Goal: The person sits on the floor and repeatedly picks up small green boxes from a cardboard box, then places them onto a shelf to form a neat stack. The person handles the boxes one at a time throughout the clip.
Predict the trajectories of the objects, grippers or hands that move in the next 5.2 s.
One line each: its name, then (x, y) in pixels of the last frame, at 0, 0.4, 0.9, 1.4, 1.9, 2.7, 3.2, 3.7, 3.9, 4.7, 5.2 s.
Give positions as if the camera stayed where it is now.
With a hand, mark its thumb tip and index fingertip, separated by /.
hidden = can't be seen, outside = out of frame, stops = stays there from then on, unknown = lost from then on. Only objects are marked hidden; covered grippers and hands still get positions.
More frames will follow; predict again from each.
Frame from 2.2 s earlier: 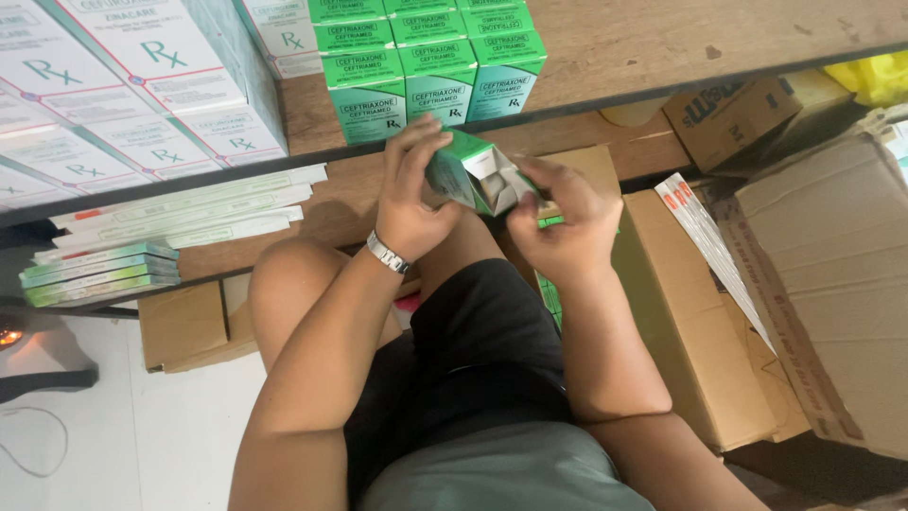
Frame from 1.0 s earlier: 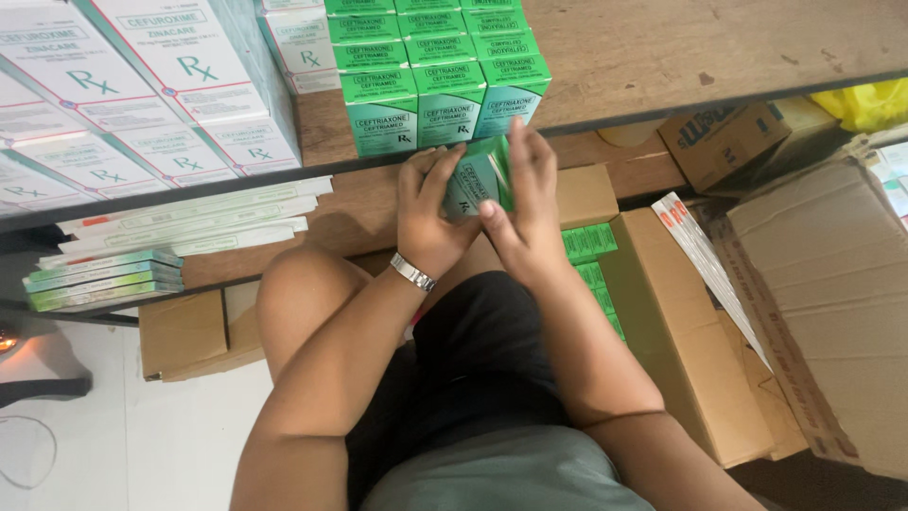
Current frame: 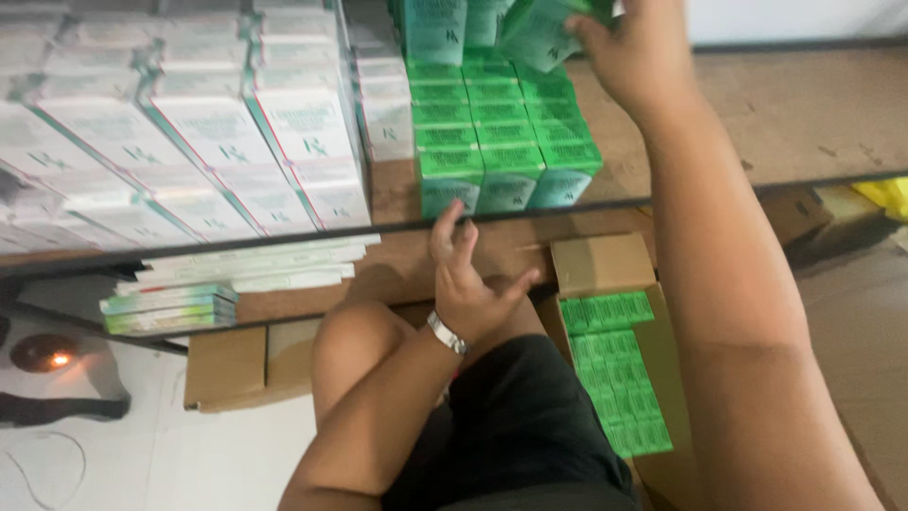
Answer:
green ceftriaxone box: (546, 28) (502, 13) (500, 13) hidden hidden hidden hidden hidden hidden hidden hidden
green ceftriaxone box: hidden hidden hidden hidden (549, 314) (584, 280) (538, 273) (510, 272) (504, 264) (472, 246) (471, 246)
left hand: (532, 271)/(470, 226) (524, 268)/(463, 216) (525, 263)/(471, 214) (543, 285)/(539, 252) (541, 296)/(545, 271) (538, 287)/(531, 249) (514, 240)/(529, 245) (483, 255)/(504, 228) (475, 250)/(486, 212) (419, 216)/(481, 208) (419, 223)/(482, 210)
right hand: (575, 26)/outside (515, 12)/outside (520, 23)/outside unknown

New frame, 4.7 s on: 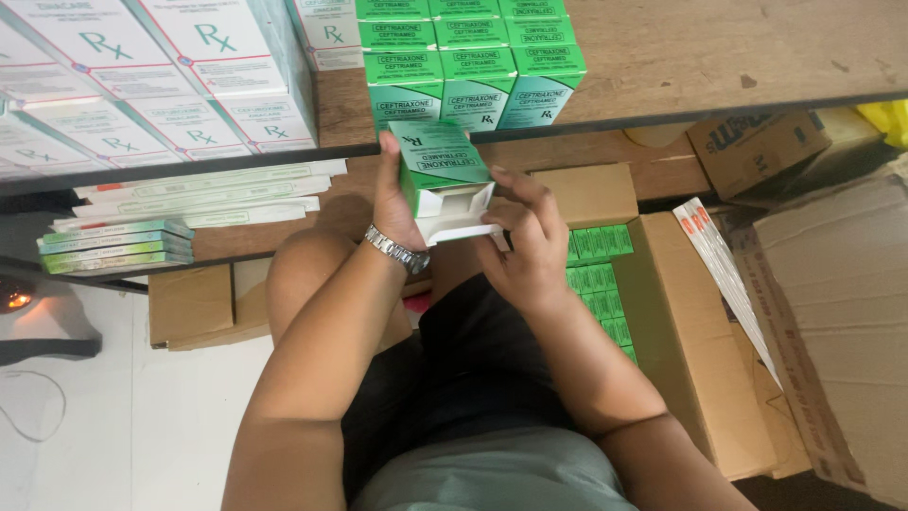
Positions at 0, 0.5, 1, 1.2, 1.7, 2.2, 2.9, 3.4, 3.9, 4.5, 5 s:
green ceftriaxone box: (440, 173) (438, 173) (431, 180) (433, 179) (441, 169) outside outside stops
green ceftriaxone box: hidden hidden hidden hidden hidden hidden hidden (562, 241) (562, 241) (564, 239) (486, 210)
left hand: (379, 138)/(453, 129) (378, 146)/(454, 132) (391, 160)/(431, 120) (393, 163)/(432, 114) (367, 150)/(440, 103) (406, 147)/(469, 130) (433, 158)/(486, 146) (453, 170)/(496, 168) (459, 165)/(491, 165) (471, 168)/(487, 169) (486, 176)/(504, 186)
right hand: (473, 222)/(493, 211) (471, 217)/(481, 202) (471, 219)/(484, 207) (475, 214)/(486, 204) (472, 206)/(500, 162) outside outside (699, 227)/(695, 234) (542, 273)/(555, 260) (562, 256)/(581, 247) (502, 245)/(532, 218)

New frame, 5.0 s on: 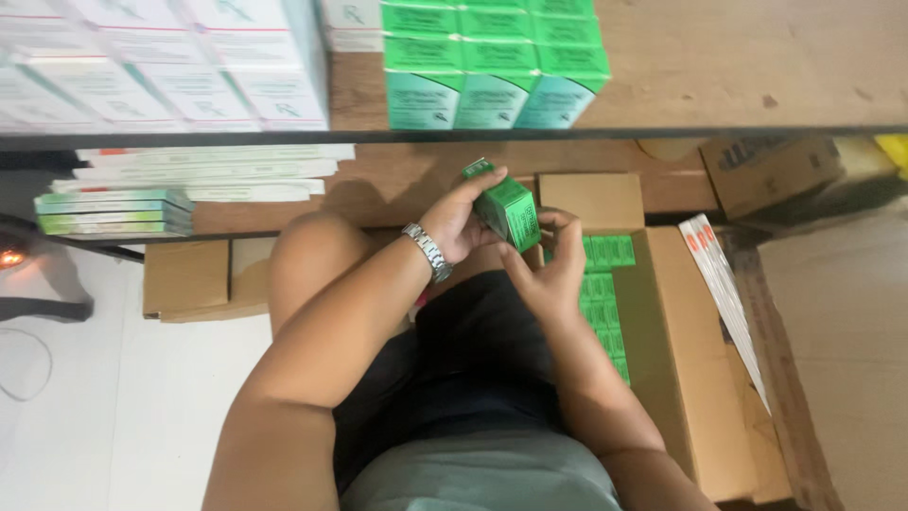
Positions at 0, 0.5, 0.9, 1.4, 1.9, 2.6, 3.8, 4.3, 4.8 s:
green ceftriaxone box: (502, 206) (464, 190) (473, 189) (475, 194) (481, 191) (466, 186) outside outside hidden
left hand: (498, 171)/(515, 183) (474, 159)/(494, 172) (475, 155)/(490, 168) (468, 151)/(494, 170) (459, 143)/(491, 161) (447, 142)/(475, 154) (419, 118)/(464, 138) (418, 116)/(463, 138) (426, 144)/(460, 167)
right hand: (510, 243)/(542, 218) (502, 224)/(516, 201) (524, 222)/(527, 198) (514, 217)/(527, 199) (504, 207)/(519, 192) (474, 213)/(484, 189) outside outside (655, 289)/(652, 293)

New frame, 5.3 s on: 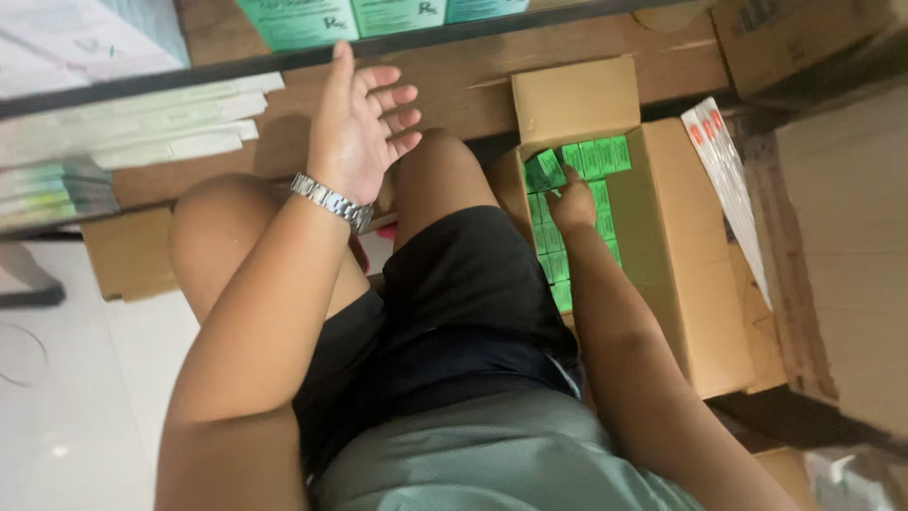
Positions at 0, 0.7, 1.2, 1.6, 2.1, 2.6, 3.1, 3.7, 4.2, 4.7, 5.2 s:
green ceftriaxone box: (543, 170) (524, 182) (536, 150) (219, 208) (222, 195) (194, 228) (218, 207) hidden outside hidden hidden
left hand: (335, 47)/(394, 77) (356, 59)/(396, 86) (419, 87)/(429, 85) (417, 74)/(453, 92) (418, 81)/(429, 89) (411, 81)/(438, 91) (410, 77)/(448, 99) (397, 54)/(469, 95) (458, 82)/(507, 130) (454, 89)/(506, 138) (427, 88)/(479, 132)
right hand: (545, 196)/(565, 169) (530, 203)/(548, 183) (573, 152)/(589, 150) (433, 178)/(461, 135) (435, 161)/(460, 114) (451, 169)/(458, 130) (433, 152)/(428, 98) (532, 93)/(637, 16) outside unknown

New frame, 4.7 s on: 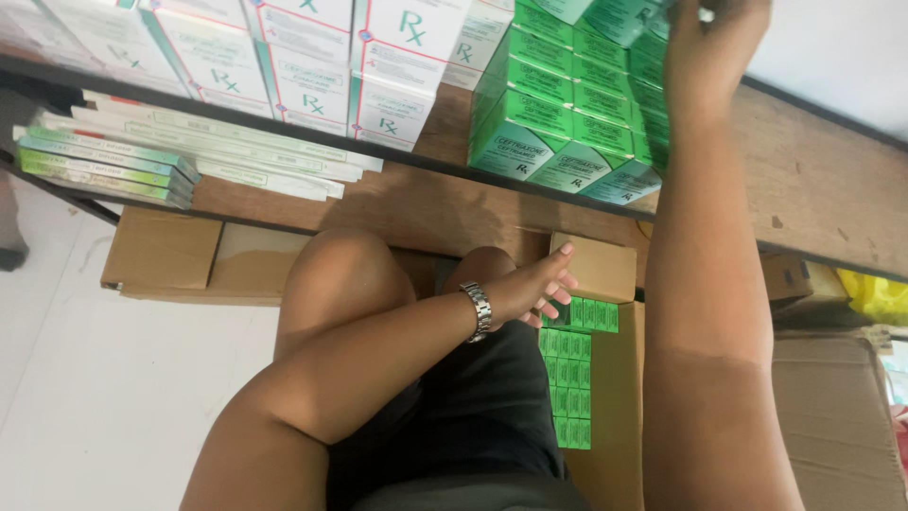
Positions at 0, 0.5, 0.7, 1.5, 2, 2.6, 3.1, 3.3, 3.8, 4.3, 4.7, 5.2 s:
green ceftriaxone box: hidden hidden (571, 331) (563, 316) (574, 282) (540, 281) (534, 278) (532, 281) (546, 292) (543, 289) (543, 287) (544, 275)
left hand: (567, 247)/(572, 287) (544, 238)/(554, 276) (532, 240)/(539, 277) (527, 233)/(530, 267) (551, 258)/(529, 250) (551, 256)/(536, 236) (542, 258)/(528, 232) (538, 256)/(529, 235) (544, 253)/(547, 249) (546, 256)/(543, 253) (544, 256)/(535, 250) (534, 237)/(540, 246)

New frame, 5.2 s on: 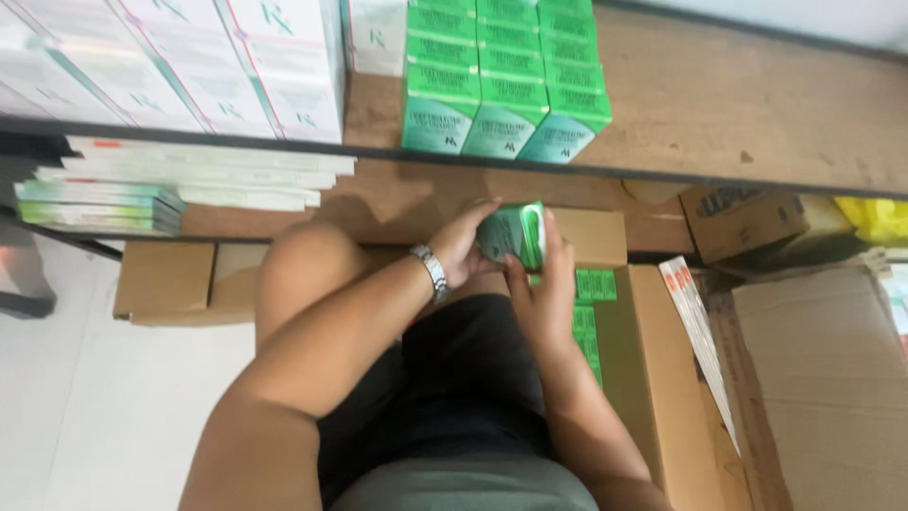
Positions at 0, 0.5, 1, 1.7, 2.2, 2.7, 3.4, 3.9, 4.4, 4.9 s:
green ceftriaxone box: (512, 236) outside outside hidden hidden hidden hidden hidden hidden hidden
green ceftriaxone box: hidden hidden hidden hidden (581, 288) (581, 288) (560, 256) (511, 244) (500, 241) (517, 254)
left hand: (493, 198)/(507, 208) (506, 203)/(513, 222) (509, 204)/(517, 225) (493, 204)/(504, 228) (497, 227)/(507, 248) (495, 226)/(506, 244) (522, 227)/(512, 226) (518, 224)/(517, 227) (512, 221)/(489, 218) (515, 222)/(524, 229)
right hand: (506, 256)/(551, 208) (699, 11)/outside outside (757, 165)/(762, 172) (604, 310)/(614, 300) (558, 308)/(583, 281) (566, 284)/(592, 277) (526, 283)/(548, 260) (525, 278)/(537, 250) (538, 284)/(553, 252)

